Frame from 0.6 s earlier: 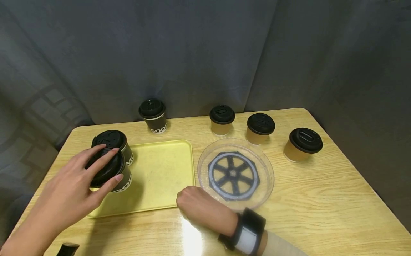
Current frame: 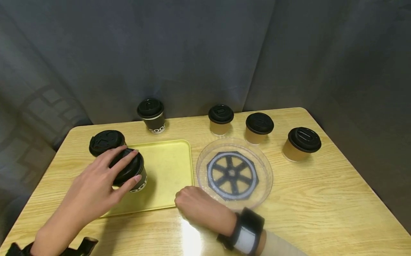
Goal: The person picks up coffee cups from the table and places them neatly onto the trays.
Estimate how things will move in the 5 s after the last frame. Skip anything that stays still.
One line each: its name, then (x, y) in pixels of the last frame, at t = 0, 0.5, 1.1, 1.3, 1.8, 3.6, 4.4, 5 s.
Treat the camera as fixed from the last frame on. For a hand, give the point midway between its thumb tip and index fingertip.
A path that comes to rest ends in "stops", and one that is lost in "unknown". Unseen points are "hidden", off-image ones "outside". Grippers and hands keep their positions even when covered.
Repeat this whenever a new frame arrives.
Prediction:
black paper coffee cup with black lid: (129, 171) (137, 170) stops
left hand: (140, 167) (150, 166) (149, 166) (148, 167) (149, 168) (108, 197) (114, 200) (118, 203)

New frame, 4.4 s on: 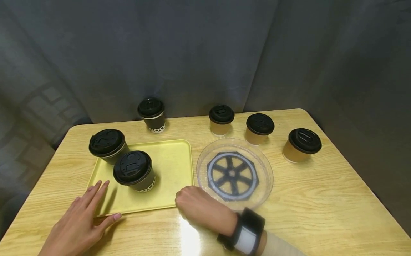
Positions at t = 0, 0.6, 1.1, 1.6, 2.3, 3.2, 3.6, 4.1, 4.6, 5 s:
left hand: (113, 199) (118, 203) (120, 207) stops
right hand: (192, 209) (191, 209) (191, 209) (191, 210) (190, 210) (181, 202) (174, 183) (169, 164) (160, 145) (153, 133)

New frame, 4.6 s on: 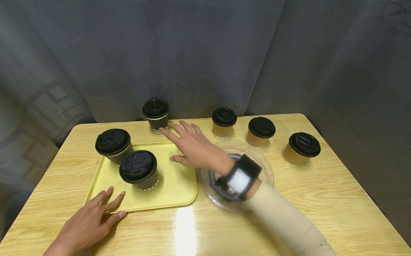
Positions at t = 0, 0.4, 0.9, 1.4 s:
right hand: (165, 145) (159, 133) (154, 123) (149, 117)

